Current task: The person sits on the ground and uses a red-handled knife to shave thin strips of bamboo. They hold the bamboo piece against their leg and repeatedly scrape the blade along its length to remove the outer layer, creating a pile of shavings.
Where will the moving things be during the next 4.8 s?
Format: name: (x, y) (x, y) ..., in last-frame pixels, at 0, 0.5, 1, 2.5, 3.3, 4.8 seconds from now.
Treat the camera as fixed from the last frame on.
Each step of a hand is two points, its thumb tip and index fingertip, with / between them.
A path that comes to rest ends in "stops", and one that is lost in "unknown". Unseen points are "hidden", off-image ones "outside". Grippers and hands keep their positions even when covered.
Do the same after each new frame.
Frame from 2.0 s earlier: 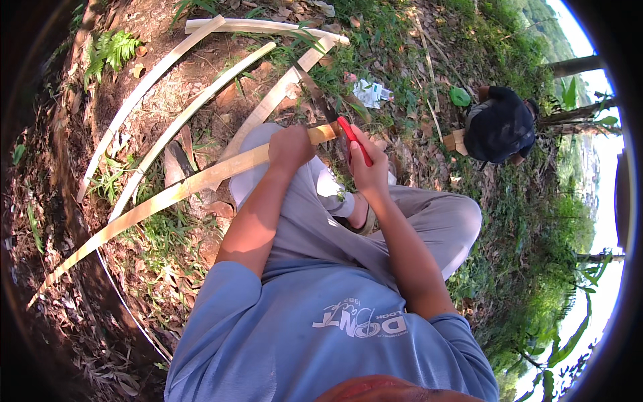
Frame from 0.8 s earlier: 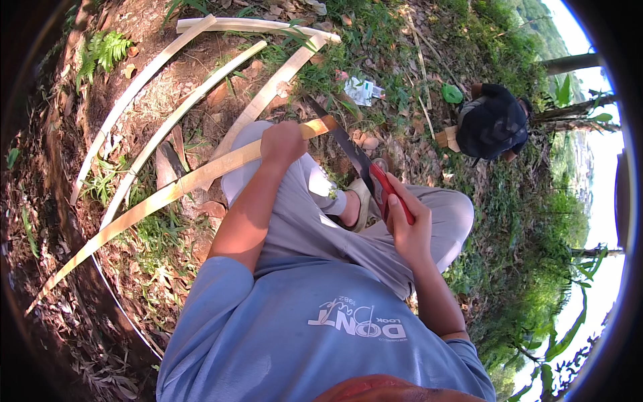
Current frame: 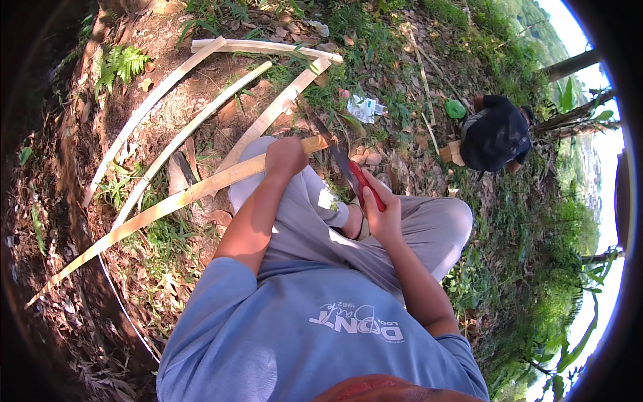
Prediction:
red-handled hand saw: (344, 162) (362, 195) (336, 139) (382, 187) (328, 127) (364, 182)
left hand: (302, 155)/(297, 151) (302, 156)/(298, 153) (302, 154)/(298, 150) (296, 141)/(292, 142) (299, 150)/(296, 148) (301, 153)/(300, 151)
right hand: (367, 188)/(367, 171) (390, 242)/(389, 224) (356, 171)/(357, 155) (416, 235)/(413, 213) (343, 154)/(345, 138) (395, 217)/(393, 199)

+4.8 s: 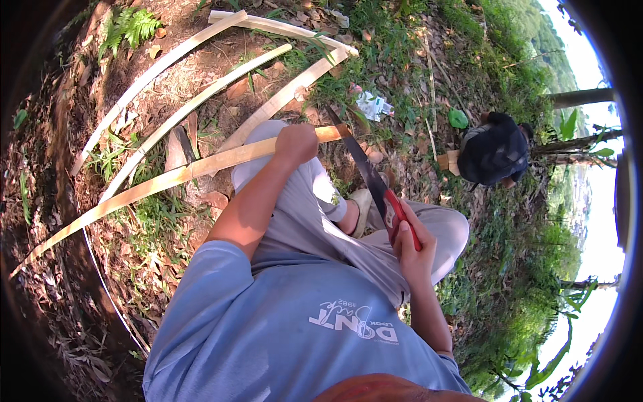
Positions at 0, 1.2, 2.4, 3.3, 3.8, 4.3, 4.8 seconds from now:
red-handled hand saw: (375, 181) (346, 128) (373, 184) (362, 168) (366, 181) (386, 169) (398, 196)
left hand: (308, 141)/(307, 139) (308, 139)/(306, 138) (308, 141)/(307, 140) (308, 142)/(306, 140) (308, 138)/(304, 137) (298, 127)/(291, 130) (319, 140)/(310, 148)
right hand: (401, 220)/(400, 202) (366, 160)/(367, 144) (393, 222)/(394, 202) (384, 201)/(384, 182) (386, 220)/(387, 201) (397, 197)/(399, 177) (405, 225)/(406, 202)

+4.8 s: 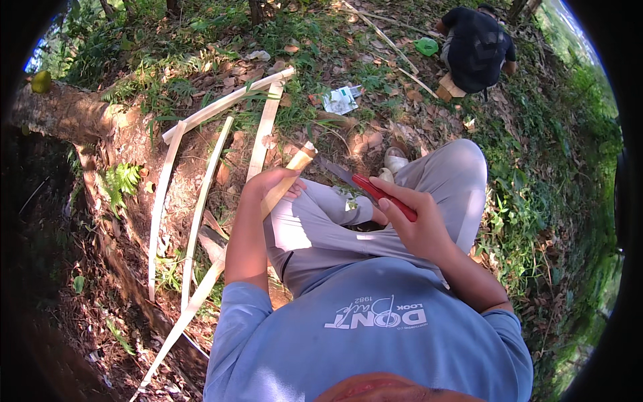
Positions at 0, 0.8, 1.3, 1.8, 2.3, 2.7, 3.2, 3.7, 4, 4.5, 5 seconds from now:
red-handled hand saw: (360, 182) (302, 154) (355, 185) (302, 147) (317, 144) (319, 152) (320, 153) (312, 149) (338, 168) (303, 152) (360, 184)
left hand: (300, 171)/(298, 181) (298, 179)/(295, 175) (301, 176)/(298, 172) (300, 176)/(297, 172) (312, 171)/(298, 172) (321, 167)/(297, 173) (321, 168)/(297, 174) (311, 173)/(298, 171) (303, 176)/(298, 171) stops
right hand: (382, 203)/(375, 180) (325, 169)/(321, 155) (392, 210)/(386, 192) (334, 145)/(325, 137) (360, 142)/(356, 147) (363, 143)/(358, 145) (363, 142)/(360, 147) (342, 152)/(336, 141) (381, 186)/(375, 170) (332, 161)/(329, 146) (393, 204)/(388, 185)

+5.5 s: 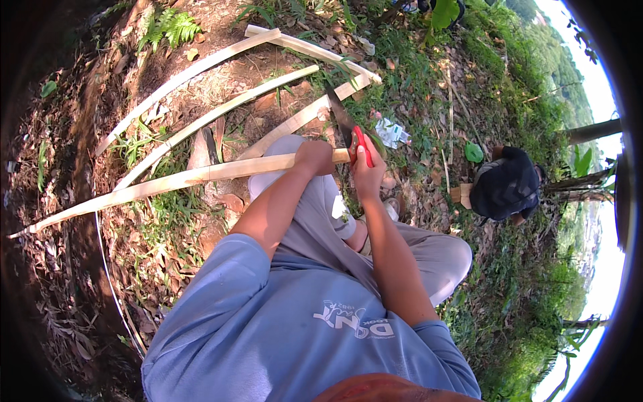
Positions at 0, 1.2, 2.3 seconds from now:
red-handled hand saw: (349, 127) (370, 192) (376, 199)
long tapered bamboo strip: (177, 181) (194, 182) (197, 182)
right hand: (359, 149)/(361, 137) (388, 229)/(393, 211) (393, 232)/(396, 214)

